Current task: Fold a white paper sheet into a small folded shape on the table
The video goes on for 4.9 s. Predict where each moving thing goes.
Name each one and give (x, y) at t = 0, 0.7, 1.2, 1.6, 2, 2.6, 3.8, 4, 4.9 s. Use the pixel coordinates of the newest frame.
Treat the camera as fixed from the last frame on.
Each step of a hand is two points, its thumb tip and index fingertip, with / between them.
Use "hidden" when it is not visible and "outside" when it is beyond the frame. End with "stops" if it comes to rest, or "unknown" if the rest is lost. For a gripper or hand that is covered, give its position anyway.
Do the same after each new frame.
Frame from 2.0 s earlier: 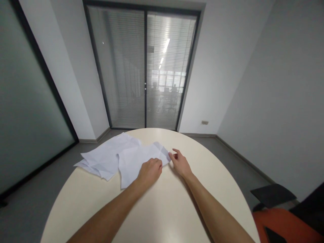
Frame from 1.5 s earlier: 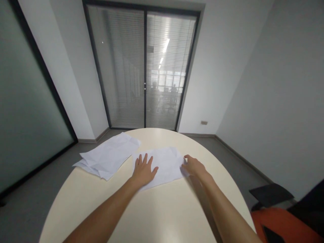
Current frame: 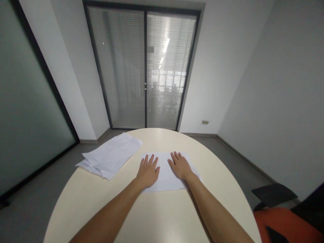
white paper sheet: (166, 171) (162, 167) (165, 167) (165, 165) (169, 151) (157, 155) (159, 181) (160, 182) (163, 189)
left hand: (159, 167)/(157, 158) (153, 163)/(152, 157) (154, 165)/(151, 156) (153, 164)/(154, 157) (156, 164)/(154, 153) (138, 140)/(137, 139) (162, 167)/(158, 150) (163, 168)/(159, 151) (162, 173)/(162, 164)
right hand: (169, 161)/(172, 154) (164, 164)/(165, 156) (180, 158)/(186, 153) (185, 156)/(186, 155) (192, 147)/(192, 146) (167, 169)/(163, 170) (168, 161)/(171, 162) (170, 158)/(171, 160) (164, 169)/(164, 160)

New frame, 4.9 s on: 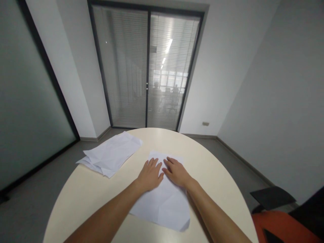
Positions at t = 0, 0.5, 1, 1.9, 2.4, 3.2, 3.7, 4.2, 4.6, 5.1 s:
white paper sheet: (163, 189) (163, 187) (163, 185) (164, 179) (159, 168) (160, 164) (161, 164) (162, 161) (160, 154) (161, 154)
left hand: (162, 173)/(162, 164) (163, 175)/(164, 163) (162, 173)/(162, 161) (159, 168)/(160, 159) (153, 162)/(155, 156) (157, 168)/(158, 158) (158, 168)/(159, 159) (161, 175)/(161, 162) (159, 172)/(160, 162) (159, 175)/(161, 166)

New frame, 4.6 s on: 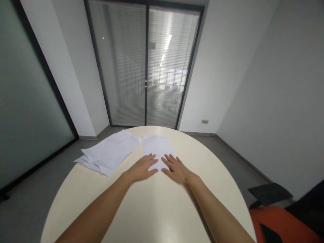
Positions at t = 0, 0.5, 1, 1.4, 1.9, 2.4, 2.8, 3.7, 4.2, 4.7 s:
white paper sheet: (158, 153) (159, 152) (162, 150) (165, 150) (165, 150) (166, 151) (165, 153) (165, 157) (164, 167) (165, 167)
left hand: (157, 171)/(158, 160) (157, 174)/(159, 164) (151, 165)/(155, 164) (150, 158)/(149, 159) (149, 153)/(148, 153) (149, 150)/(147, 149) (149, 149)/(147, 147) (159, 170)/(159, 156) (159, 168)/(163, 163) (160, 171)/(161, 161)
right hand: (162, 170)/(162, 158) (165, 173)/(164, 159) (169, 166)/(167, 161) (180, 167)/(177, 161) (183, 155)/(187, 161) (184, 151)/(184, 154) (182, 152)/(182, 153) (180, 156)/(179, 150) (159, 165)/(157, 157) (170, 160)/(173, 152)

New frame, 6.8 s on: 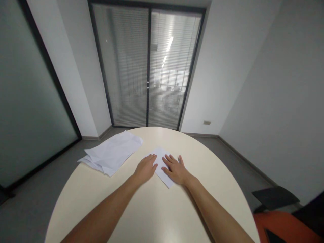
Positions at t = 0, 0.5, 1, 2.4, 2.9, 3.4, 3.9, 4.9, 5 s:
white paper sheet: (161, 166) (158, 159) (159, 160) (159, 157) (159, 156) (158, 156) (158, 156) (161, 164) (161, 165)
left hand: (157, 164)/(157, 157) (153, 162)/(152, 155) (156, 167)/(157, 160) (160, 167)/(158, 166) (158, 164)/(157, 166) (157, 164)/(161, 163) (157, 166)/(162, 166) (163, 177)/(169, 174) (163, 177)/(169, 175)
right hand: (163, 168)/(162, 158) (164, 167)/(162, 158) (169, 164)/(171, 156) (170, 167)/(169, 169) (169, 164)/(172, 170) (169, 160)/(171, 164) (169, 160)/(169, 159) (169, 165)/(167, 157) (169, 166)/(167, 157)

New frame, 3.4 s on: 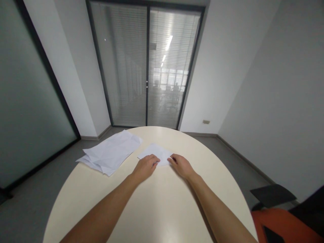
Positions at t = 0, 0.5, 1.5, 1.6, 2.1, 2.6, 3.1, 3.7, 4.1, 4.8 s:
white paper sheet: (157, 155) (158, 155) (161, 163) (161, 164) (160, 165) (159, 165) (160, 169) (162, 172) (160, 166) (162, 161)
left hand: (157, 163)/(160, 161) (156, 165)/(162, 165) (162, 175)/(168, 172) (162, 175)/(169, 173) (159, 169)/(165, 165) (155, 166)/(158, 158) (157, 170)/(162, 162) (159, 174)/(165, 166) (157, 167)/(160, 160) (158, 167)/(161, 162)
right hand: (169, 158)/(171, 163) (169, 159)/(169, 157) (168, 164)/(167, 156) (168, 165)/(166, 156) (169, 166)/(163, 161) (170, 171)/(162, 165) (168, 167)/(164, 165) (167, 168)/(167, 155) (168, 170)/(163, 164) (171, 168)/(167, 164)

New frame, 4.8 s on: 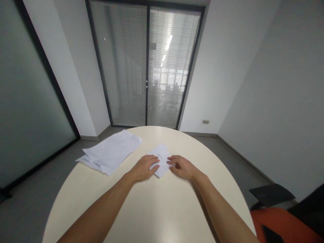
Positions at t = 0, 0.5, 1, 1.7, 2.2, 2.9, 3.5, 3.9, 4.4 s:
white paper sheet: (161, 161) (162, 155) (162, 158) (162, 160) (160, 160) (160, 160) (162, 159) (162, 158) (164, 168)
left hand: (158, 166)/(161, 161) (157, 162)/(158, 164) (154, 160)/(155, 161) (156, 164)/(158, 164) (156, 164)/(153, 155) (151, 159)/(147, 152) (161, 168)/(161, 161) (158, 165)/(159, 161) (159, 176)/(163, 171)
right hand: (171, 168)/(167, 164) (171, 164)/(168, 164) (171, 165)/(169, 163) (169, 172)/(167, 172) (165, 173)/(160, 163) (165, 174)/(161, 165) (163, 171)/(159, 160) (165, 169)/(161, 162) (168, 168)/(162, 164)

